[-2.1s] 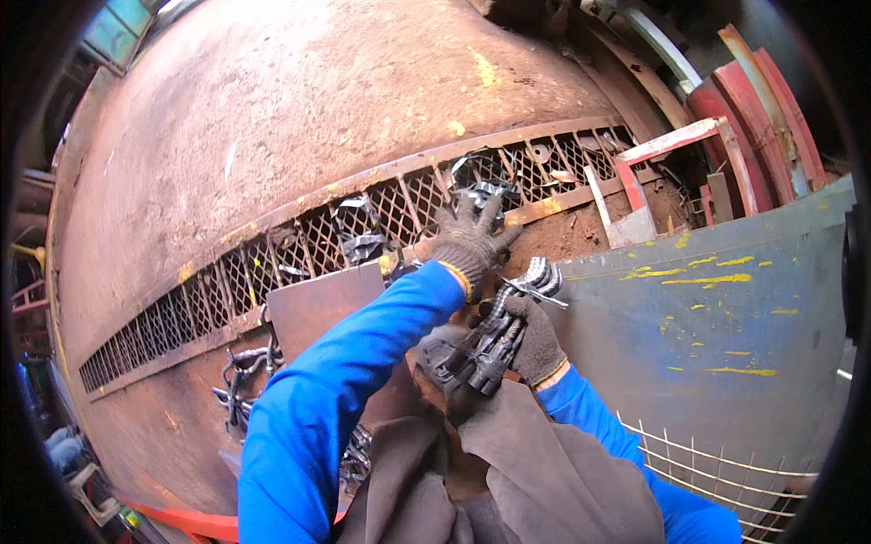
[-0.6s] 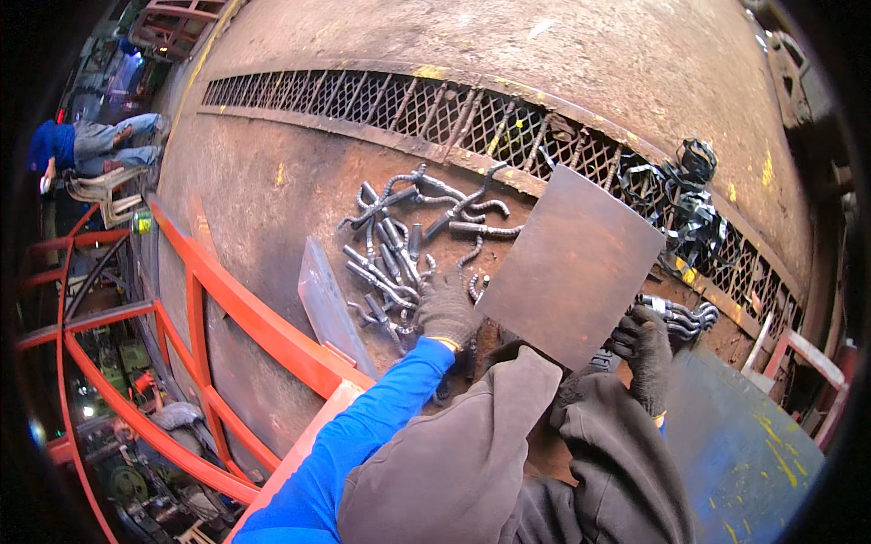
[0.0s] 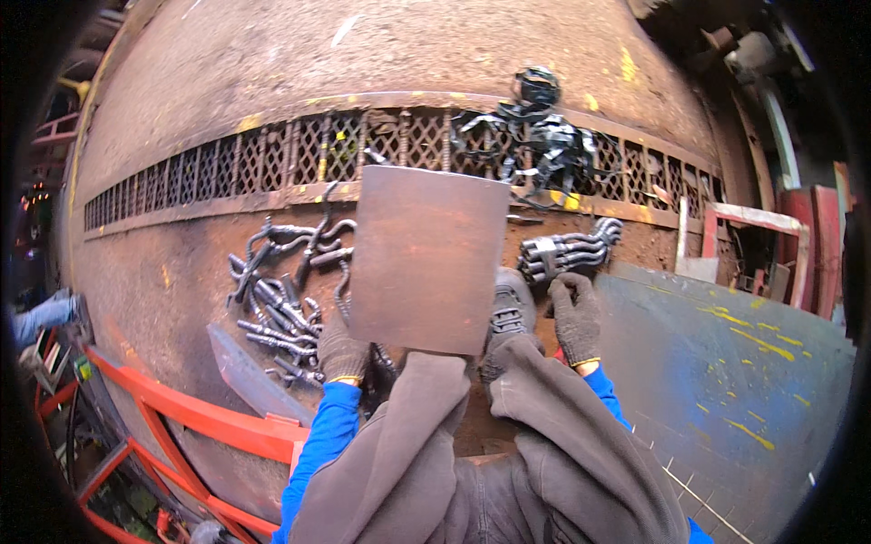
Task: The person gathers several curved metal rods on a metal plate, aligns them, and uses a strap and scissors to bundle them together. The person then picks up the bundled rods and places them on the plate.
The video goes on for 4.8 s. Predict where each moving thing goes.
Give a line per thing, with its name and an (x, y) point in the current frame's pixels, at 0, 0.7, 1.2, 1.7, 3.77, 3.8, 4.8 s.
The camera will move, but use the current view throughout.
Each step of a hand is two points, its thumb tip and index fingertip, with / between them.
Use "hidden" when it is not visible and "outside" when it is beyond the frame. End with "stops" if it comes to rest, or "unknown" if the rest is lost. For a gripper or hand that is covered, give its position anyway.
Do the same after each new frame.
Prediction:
curved metal rod: hidden hidden (442, 242) (471, 232) (463, 271) stops
curved metal rod: hidden hidden (443, 282) (464, 292) (461, 284) stops
left hand: (366, 321)/(347, 317) (178, 317)/(191, 310) (388, 207)/(401, 204) (413, 296)/(391, 231) (310, 319)/(302, 325) (303, 320)/(298, 326) (411, 243)/(416, 214)
right hand: (556, 286)/(557, 283) (571, 263)/(571, 246) (515, 258)/(511, 239) (520, 255)/(515, 238) (570, 254)/(581, 221) (570, 253)/(581, 219) (543, 209)/(538, 198)

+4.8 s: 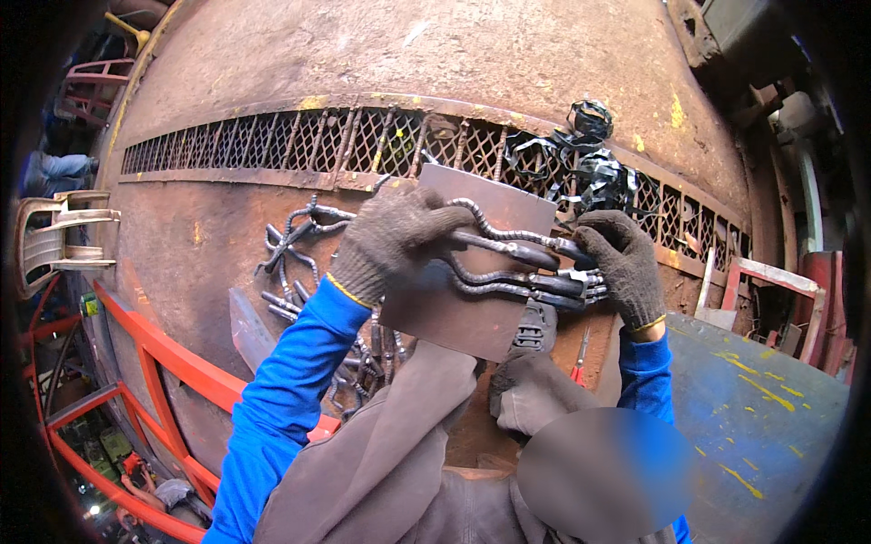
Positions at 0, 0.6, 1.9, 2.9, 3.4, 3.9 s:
curved metal rod: (520, 237) (500, 266) (503, 264) (506, 263) (509, 262) (497, 262)
curved metal rod: (476, 241) (499, 194) (515, 218) (510, 247) stops
left hand: (454, 244)/(463, 218) (470, 200)/(463, 178) (445, 199)/(429, 176) (454, 306)/(424, 206) (451, 306)/(433, 208) (459, 303)/(432, 206)
right hand: (581, 233)/(577, 223) (549, 273)/(546, 256) (571, 216)/(567, 212) (618, 265)/(591, 228) (591, 257)/(572, 231) (573, 255)/(565, 242)

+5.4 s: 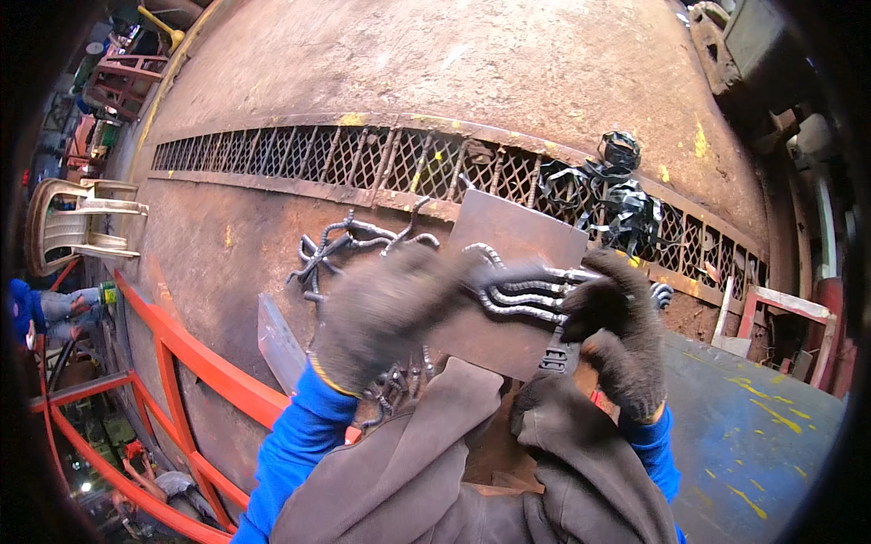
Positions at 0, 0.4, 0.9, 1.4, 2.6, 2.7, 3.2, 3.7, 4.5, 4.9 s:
curved metal rod: (476, 276) (549, 301) (548, 281) (544, 276) stops
curved metal rod: hidden hidden hidden hidden (319, 246) (393, 258) (527, 305) (532, 298) stops
left hand: (451, 298)/(469, 262) (496, 299)/(500, 254) (463, 252)/(463, 238) (466, 256)/(462, 245) (311, 244)/(319, 240) (360, 247)/(367, 243) (484, 294)/(493, 300) (484, 286)/(477, 286) (466, 271)/(454, 266) (377, 296)/(366, 294)
right hand: (580, 330)/(595, 265) (634, 285)/(612, 298) (599, 307)/(615, 280) (598, 305)/(611, 278) (614, 320)/(632, 280) (564, 348)/(587, 284) (600, 323)/(598, 310) (590, 328)/(606, 307) (609, 314)/(625, 298) (637, 309)/(641, 297)

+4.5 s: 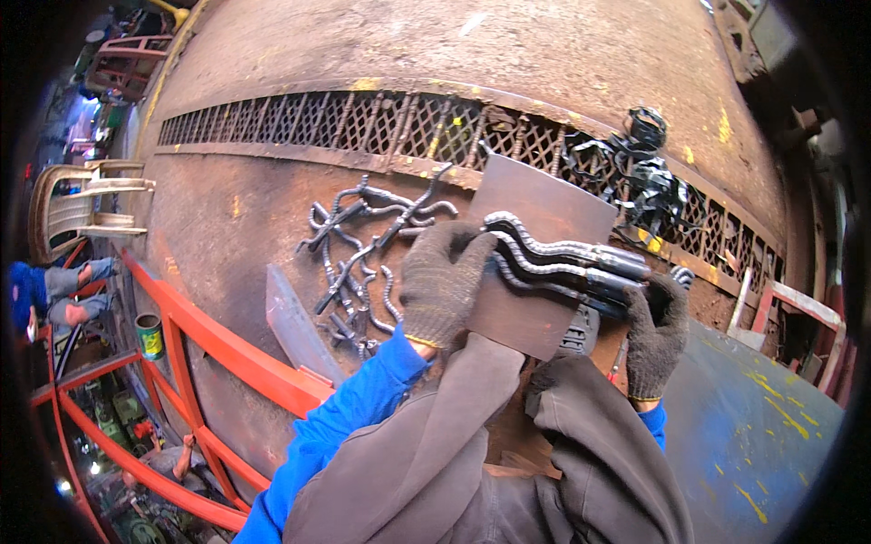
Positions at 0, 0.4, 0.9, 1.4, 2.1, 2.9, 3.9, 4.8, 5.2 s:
curved metal rod: hidden hidden hidden hidden (461, 328) (557, 295) (554, 283) stops
left hand: (489, 241)/(476, 236) (392, 266)/(380, 263) (392, 278)/(379, 265) (395, 295)/(391, 275) (363, 246)/(383, 218) (487, 263)/(476, 252) (484, 261)/(459, 235) (535, 286)/(548, 240) (524, 272)/(525, 212)
right hand: (633, 295)/(650, 279) (662, 291)/(665, 280) (659, 292)/(663, 281) (659, 290)/(663, 278) (577, 383)/(578, 323) (615, 332)/(627, 305) (608, 320)/(640, 290) (586, 305)/(612, 247) (582, 317)/(625, 238)

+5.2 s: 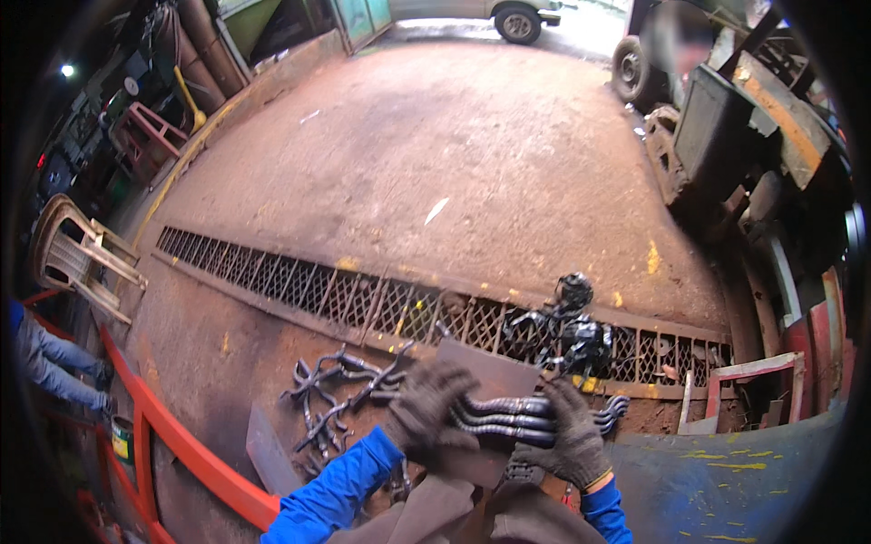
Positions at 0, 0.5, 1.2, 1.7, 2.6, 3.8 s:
curved metal rod: (367, 389) (367, 389) (382, 381) (496, 397) (589, 355) (504, 403)
left hand: (469, 424)/(468, 380) (348, 396)/(339, 391) (389, 411)/(388, 400) (528, 429)/(529, 411) (442, 389)/(441, 376) (441, 392)/(435, 380)
right hand: (522, 452)/(548, 388) (546, 444)/(578, 397) (557, 432)/(577, 400) (543, 443)/(557, 409) (615, 401)/(597, 389) (555, 425)/(552, 402)

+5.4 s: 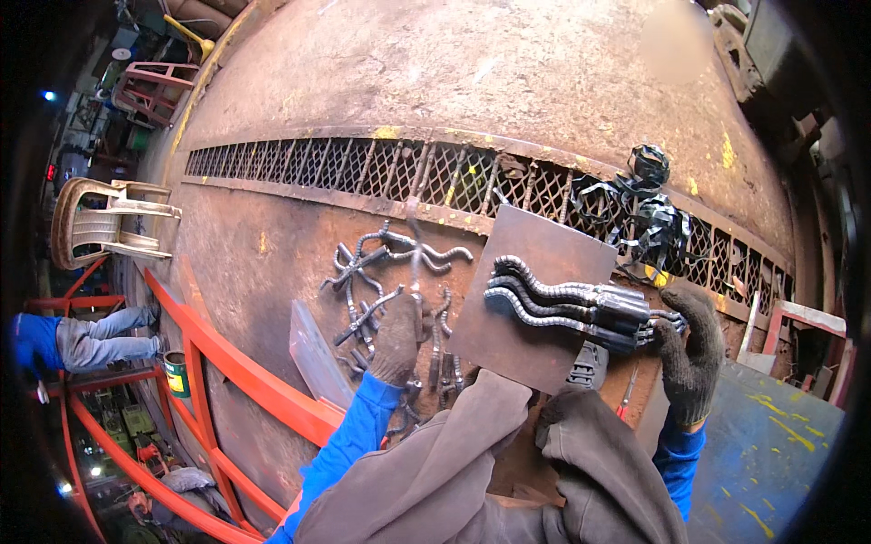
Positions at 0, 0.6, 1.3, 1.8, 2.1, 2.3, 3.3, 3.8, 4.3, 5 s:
curved metal rod: (415, 279) (537, 307) (567, 321) (563, 319) (565, 310) stops
curved metal rod: (367, 316) (367, 316) (367, 316) (367, 316) (367, 316) (367, 316) (367, 316) (367, 316) (415, 322) (511, 332)
left hand: (412, 298)/(425, 302) (533, 323)/(545, 297) (492, 299)/(489, 285) (492, 294)/(487, 272) (493, 291)/(489, 268) (494, 291)/(485, 259) (497, 291)/(491, 262) (502, 292)/(488, 256) (397, 301)/(387, 290) (467, 288)/(450, 256)
right hand: (658, 329)/(670, 294) (589, 369)/(590, 334) (624, 364)/(632, 340) (623, 356)/(636, 334) (627, 347)/(637, 327) (626, 344)/(647, 320) (624, 340)/(649, 314) (624, 343)/(650, 313) (658, 329)/(672, 305) (595, 397)/(601, 352)

